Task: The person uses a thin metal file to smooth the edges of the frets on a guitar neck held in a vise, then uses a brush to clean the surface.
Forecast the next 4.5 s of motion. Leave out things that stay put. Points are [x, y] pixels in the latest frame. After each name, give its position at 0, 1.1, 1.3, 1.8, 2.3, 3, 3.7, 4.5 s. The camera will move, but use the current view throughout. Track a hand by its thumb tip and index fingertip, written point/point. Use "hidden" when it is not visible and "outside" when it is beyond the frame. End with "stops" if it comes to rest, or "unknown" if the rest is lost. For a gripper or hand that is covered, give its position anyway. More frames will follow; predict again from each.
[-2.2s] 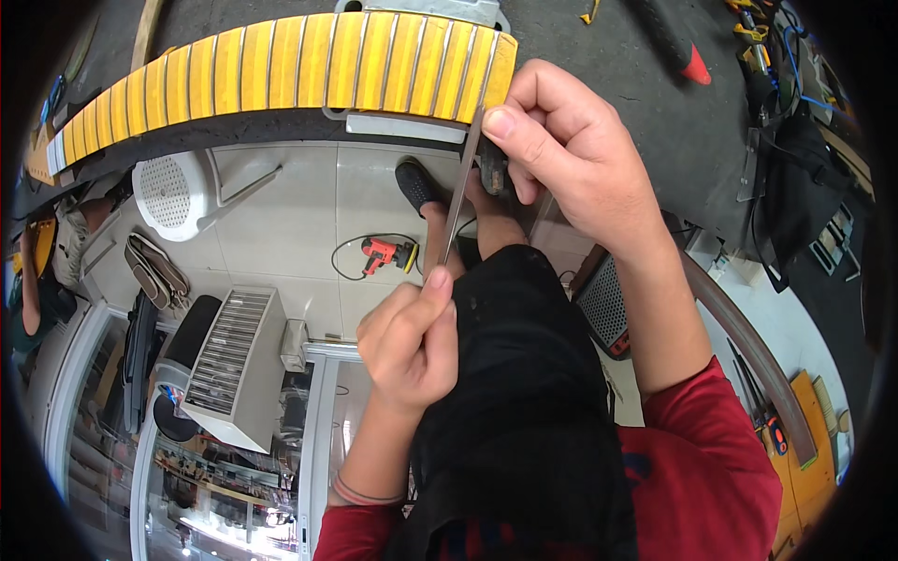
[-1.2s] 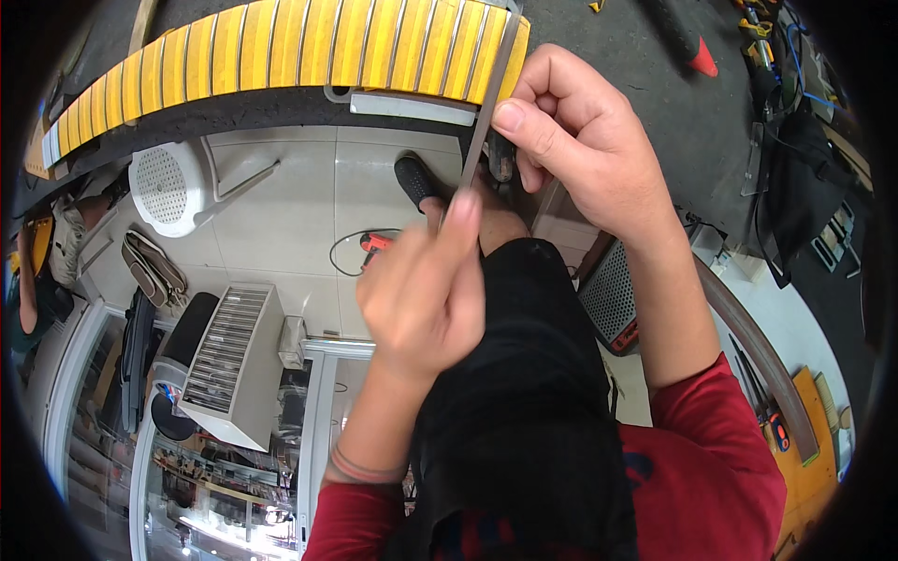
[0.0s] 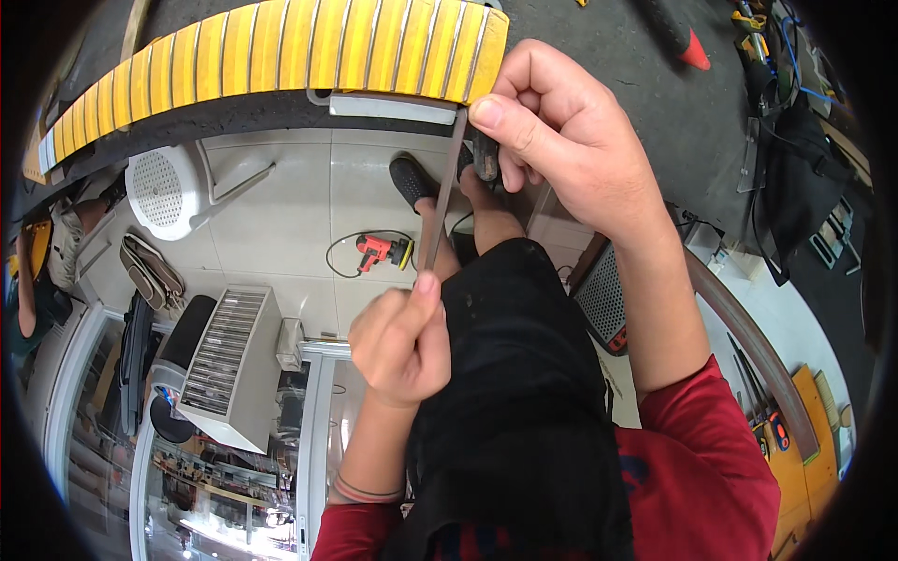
thin metal file: [443, 201] [454, 174] [481, 68] [449, 188] [472, 116] [432, 172] [478, 79] [428, 202]
left hand: [425, 285]/[433, 260] [434, 247]/[444, 217] [444, 207]/[456, 167] [419, 278]/[433, 254] [440, 236]/[449, 196] [424, 290]/[391, 237] [453, 214]/[453, 171] [427, 295]/[420, 270]

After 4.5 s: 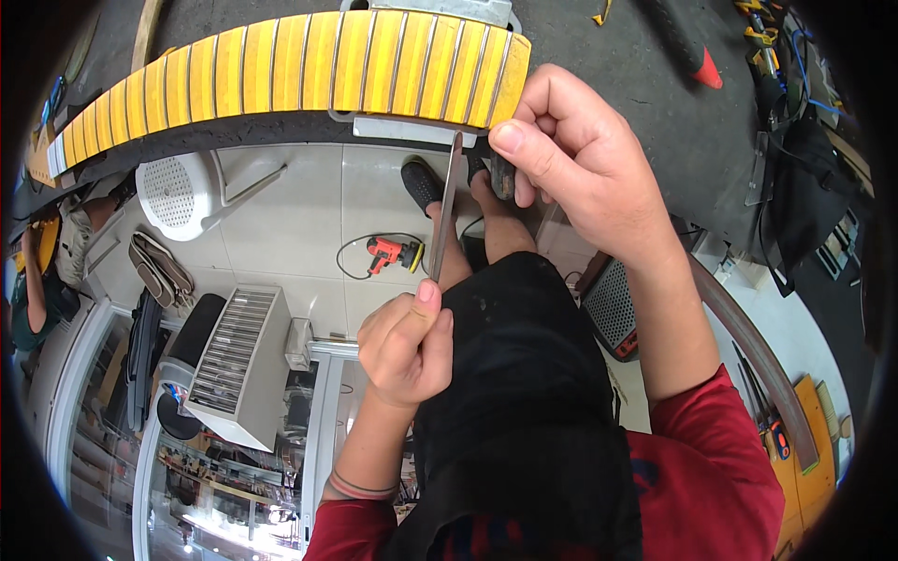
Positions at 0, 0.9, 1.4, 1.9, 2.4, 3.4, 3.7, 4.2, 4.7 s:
thin metal file: [445, 213] [489, 100] [461, 209] [484, 139] [504, 54] [474, 171] [511, 62] [501, 66] [482, 171]
left hand: [441, 304]/[436, 281] [467, 240]/[474, 193] [443, 290]/[449, 256] [465, 248]/[472, 195] [476, 225]/[483, 164] [459, 269]/[464, 226] [474, 211]/[488, 148] [470, 227]/[487, 166] [456, 270]/[471, 236]
right hand: [491, 130]/[511, 138] [495, 122]/[518, 151] [491, 132]/[517, 154] [495, 127]/[522, 156] [497, 116]/[518, 148] [500, 111]/[517, 145] [504, 109]/[512, 139] [496, 115]/[508, 140] [504, 113]/[514, 142]

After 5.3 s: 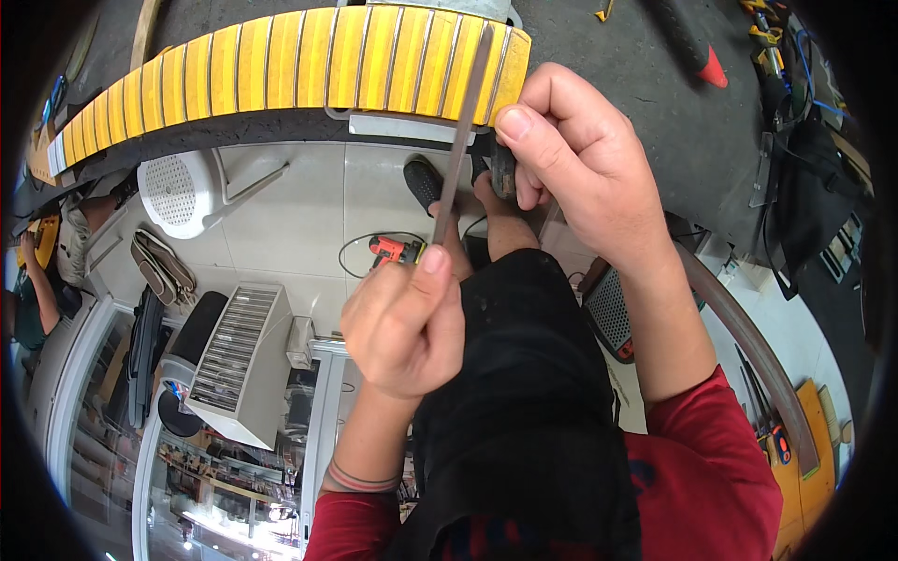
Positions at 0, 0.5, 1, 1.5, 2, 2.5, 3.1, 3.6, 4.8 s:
thin metal file: [459, 147] [489, 145] [471, 182] [499, 56] [463, 169] [471, 182] [470, 152] [492, 65] [290, 124]
left hand: [428, 273]/[429, 247] [458, 263]/[469, 225] [450, 275]/[461, 248] [466, 210]/[476, 165] [445, 285]/[415, 237] [456, 278]/[453, 248] [455, 259]/[452, 221] [474, 219]/[469, 173] [371, 337]/[269, 269]
right hand: [500, 113]/[513, 142] [502, 111]/[513, 137] [498, 110]/[512, 140] [499, 110]/[511, 140] [496, 118]/[515, 145] [494, 122]/[514, 147] [496, 113]/[517, 154] [493, 99]/[519, 155] [560, 72]/[567, 100]

